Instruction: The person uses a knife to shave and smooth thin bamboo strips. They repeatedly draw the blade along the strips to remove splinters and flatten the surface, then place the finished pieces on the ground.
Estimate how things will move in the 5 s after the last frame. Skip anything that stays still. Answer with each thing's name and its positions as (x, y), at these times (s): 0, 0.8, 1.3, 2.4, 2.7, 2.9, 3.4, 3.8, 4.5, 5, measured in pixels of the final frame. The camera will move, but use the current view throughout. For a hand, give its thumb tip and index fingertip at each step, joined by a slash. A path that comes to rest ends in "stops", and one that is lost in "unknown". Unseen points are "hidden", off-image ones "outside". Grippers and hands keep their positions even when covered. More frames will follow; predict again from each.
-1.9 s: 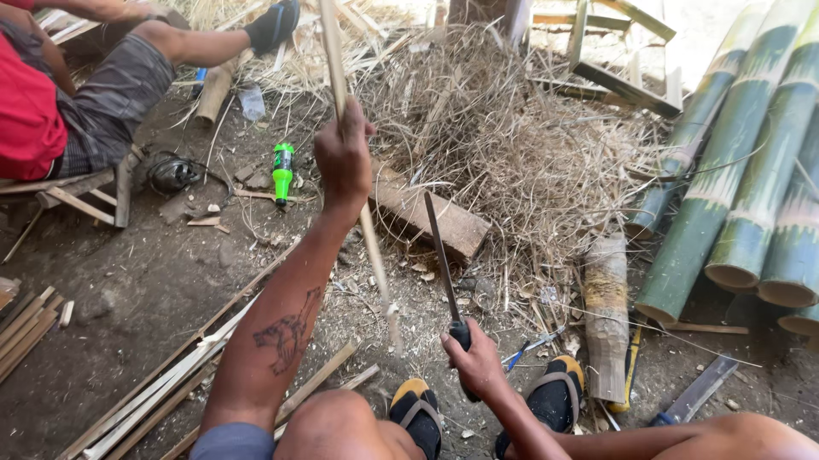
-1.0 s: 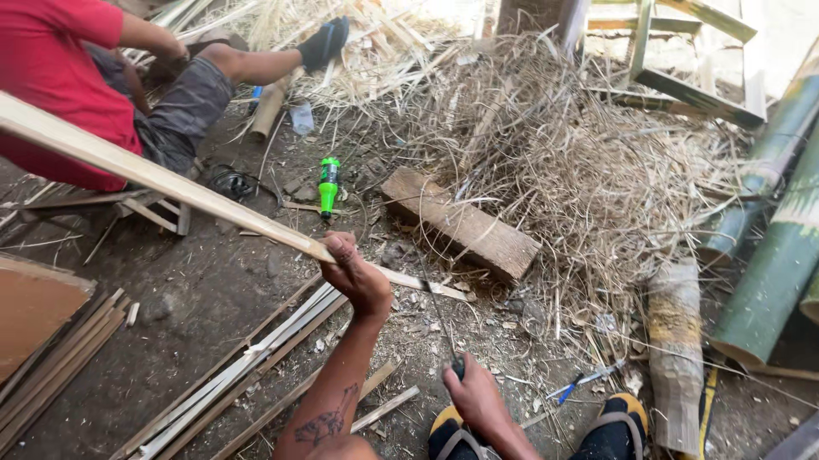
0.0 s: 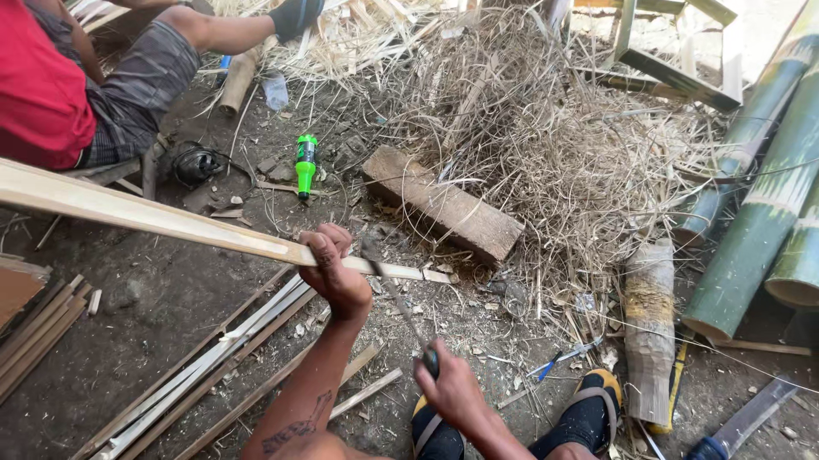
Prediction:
long knife with dark handle: (409, 319) (454, 292) (472, 297) (474, 303) (479, 296) (495, 310) (485, 316) (455, 302) (496, 278) (495, 277)
pale bamboo strip: (250, 241) (276, 198) (258, 209) (275, 200) (279, 204) (289, 179) (304, 209) (307, 185) (293, 176) (287, 174)
left hand: (309, 235)/(326, 253) (313, 174)/(329, 207) (299, 191)/(312, 221) (303, 200)/(325, 206) (313, 196)/(337, 201) (329, 189)/(358, 195) (345, 191)/(371, 226) (363, 169)/(369, 212) (317, 149)/(337, 188) (306, 143)/(334, 177)
right hand: (426, 365)/(432, 364) (460, 327)/(465, 331) (468, 322)/(474, 330) (478, 334)/(488, 323) (485, 328)/(492, 331) (493, 327)/(498, 338) (478, 330)/(476, 341) (470, 341)/(474, 356) (491, 302)/(494, 315) (496, 297)/(501, 307)

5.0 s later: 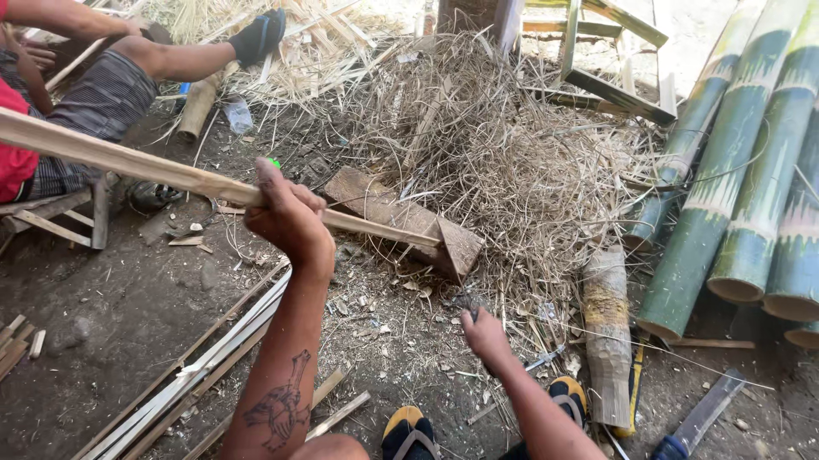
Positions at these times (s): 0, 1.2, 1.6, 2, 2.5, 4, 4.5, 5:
long knife with dark handle: (463, 289) (425, 272) (453, 287) (406, 256) (412, 269) (352, 371) (315, 404) (314, 402)
pale bamboo strip: (243, 194) (251, 165) (252, 165) (265, 152) (241, 165) outside outside hidden
left hand: (263, 163)/(293, 197) (294, 184)/(322, 209) (273, 174)/(303, 198) (316, 174)/(344, 196) (275, 176)/(304, 196) (251, 430)/(243, 430) outside/(212, 459) (234, 447)/(209, 421)
right hand: (464, 309)/(469, 318) (441, 325)/(444, 333) (458, 312)/(461, 318) (427, 321)/(429, 333) (430, 324)/(434, 329) (369, 400)/(389, 396) (333, 432)/(356, 428) (333, 435)/(350, 428)

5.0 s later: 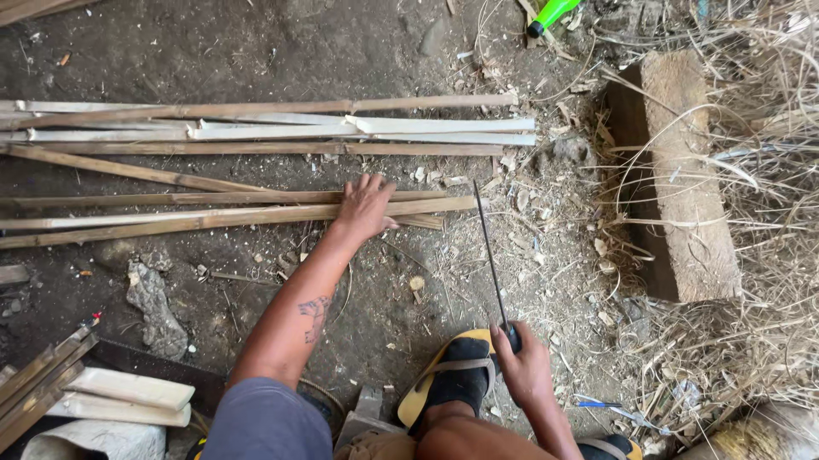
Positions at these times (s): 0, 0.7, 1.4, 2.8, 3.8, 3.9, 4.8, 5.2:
long knife with dark handle: (495, 281) (596, 358) (692, 380) (640, 317) (675, 318) (618, 313) (631, 302) (685, 307)
thin pale bamboo strip with nodes: (243, 217) (651, 226) (684, 275) (765, 290) (764, 285) (762, 287) (770, 282) (772, 277)
left hand: (390, 226)/(388, 188) (711, 310)/(746, 267) (601, 287)/(638, 248) (522, 269)/(513, 266) (486, 253)/(474, 256) (477, 249)/(466, 254) (493, 254)/(488, 252) (475, 254)/(468, 248)
right hand: (494, 326)/(502, 330) (579, 362)/(562, 363) (632, 374)/(617, 381) (626, 354)/(624, 377) (667, 367)/(664, 376) (629, 367)/(643, 386) (626, 352)/(633, 366) (644, 353)/(660, 368)

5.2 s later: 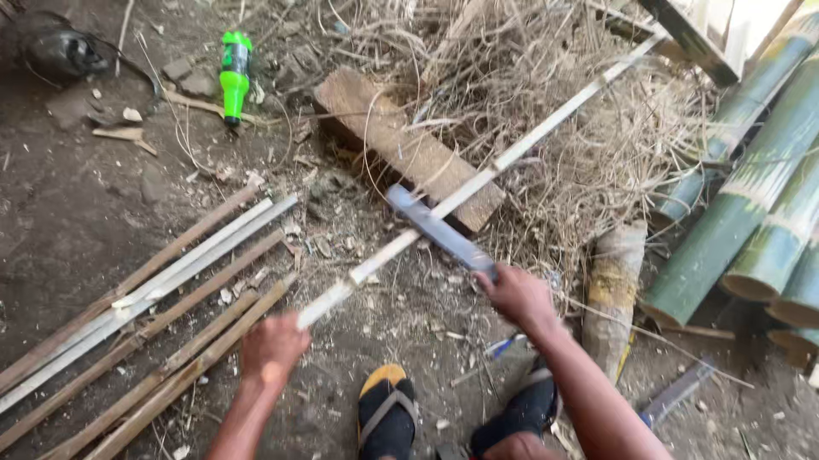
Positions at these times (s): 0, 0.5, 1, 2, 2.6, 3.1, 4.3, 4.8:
long knife with dark handle: (454, 243) (482, 227) (469, 240) (463, 228) (459, 224) (460, 264) (484, 245) (465, 249)
thin pale bamboo strip with nodes: (473, 185) (452, 208) (453, 211) (464, 193) (464, 193) (459, 229) (413, 254) (407, 248)
left hand: (307, 325)/(300, 325) (267, 348)/(265, 343) (333, 316)/(323, 316) (405, 249)/(401, 235) (419, 243)/(423, 234) (388, 276)/(380, 262) (346, 309)/(340, 311) (335, 307)/(327, 312)
right hand: (466, 292)/(490, 289) (500, 256)/(519, 271) (461, 354)/(462, 339) (478, 362)/(483, 346) (489, 337)/(496, 320) (507, 311)/(524, 282) (499, 306)/(513, 309) (482, 305)/(502, 298)

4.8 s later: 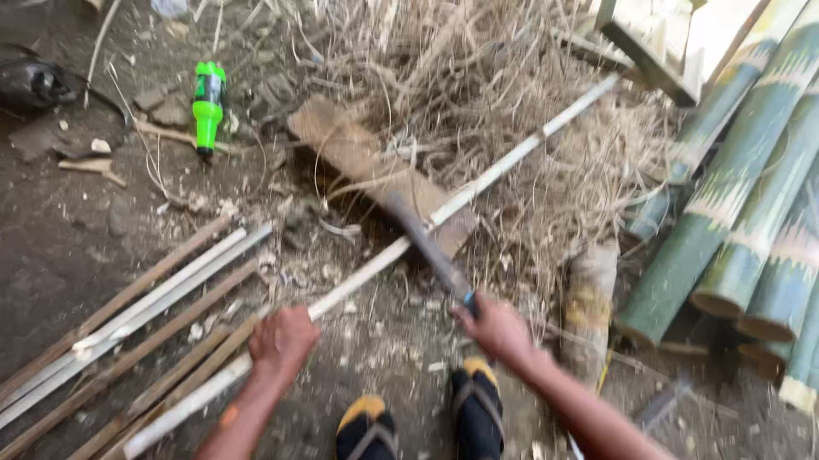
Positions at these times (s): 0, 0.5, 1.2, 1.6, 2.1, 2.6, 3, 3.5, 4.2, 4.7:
long knife with dark handle: (439, 261) (387, 313) (413, 280) (449, 250) (461, 246) (480, 232) (400, 291) (478, 237) (397, 301) (417, 270)
thin pale bamboo strip with nodes: (381, 261) (381, 267) (362, 282) (369, 285) (352, 290) (349, 295) (343, 285) (353, 295) (321, 315) (315, 315)
left hand: (312, 324)/(304, 330) (295, 336)/(290, 347) (351, 302)/(344, 306) (334, 315)/(331, 306) (295, 345)/(289, 346) (288, 342)/(289, 334) (303, 318)/(299, 327) (356, 305)/(347, 302) (309, 321)/(303, 330) (298, 314)/(283, 322)
right hand: (456, 314)/(477, 307) (437, 334)/(451, 315) (450, 316)/(469, 309) (463, 304)/(482, 301) (482, 280)/(501, 283) (494, 272)/(515, 271) (454, 317)/(469, 306) (489, 283)/(508, 283) (444, 337)/(464, 322) (461, 325)/(476, 321)

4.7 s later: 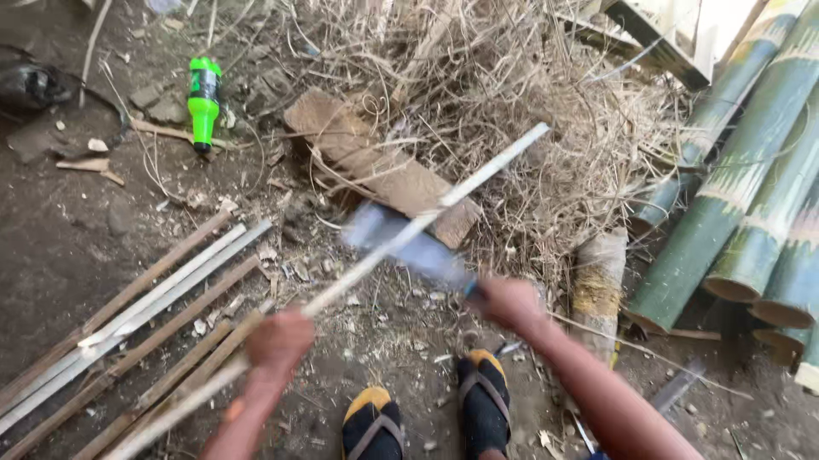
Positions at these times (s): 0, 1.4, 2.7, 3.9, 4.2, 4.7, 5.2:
long knife with dark handle: (422, 256) (439, 255) (462, 234) (485, 277) (487, 306) (502, 295) (497, 302)
thin pale bamboo strip with nodes: (320, 303) (318, 322) (286, 334) (234, 370) (270, 334) (240, 332) (240, 332)
bunch of curled bamboo shavings: hidden (344, 176) (344, 176) (402, 168) (346, 203) (346, 203) (372, 170)
left hand: (303, 302)/(289, 310) (313, 327)/(311, 316) (293, 337)/(291, 342) (390, 211)/(355, 220) (418, 236)/(414, 234) (379, 204)/(307, 170) (359, 180)/(350, 181)
right hand: (466, 310)/(483, 305) (460, 302)/(481, 288) (493, 287)/(507, 271) (485, 320)/(500, 306) (491, 357)/(492, 354) (495, 349)/(498, 342) (494, 353)/(498, 349)

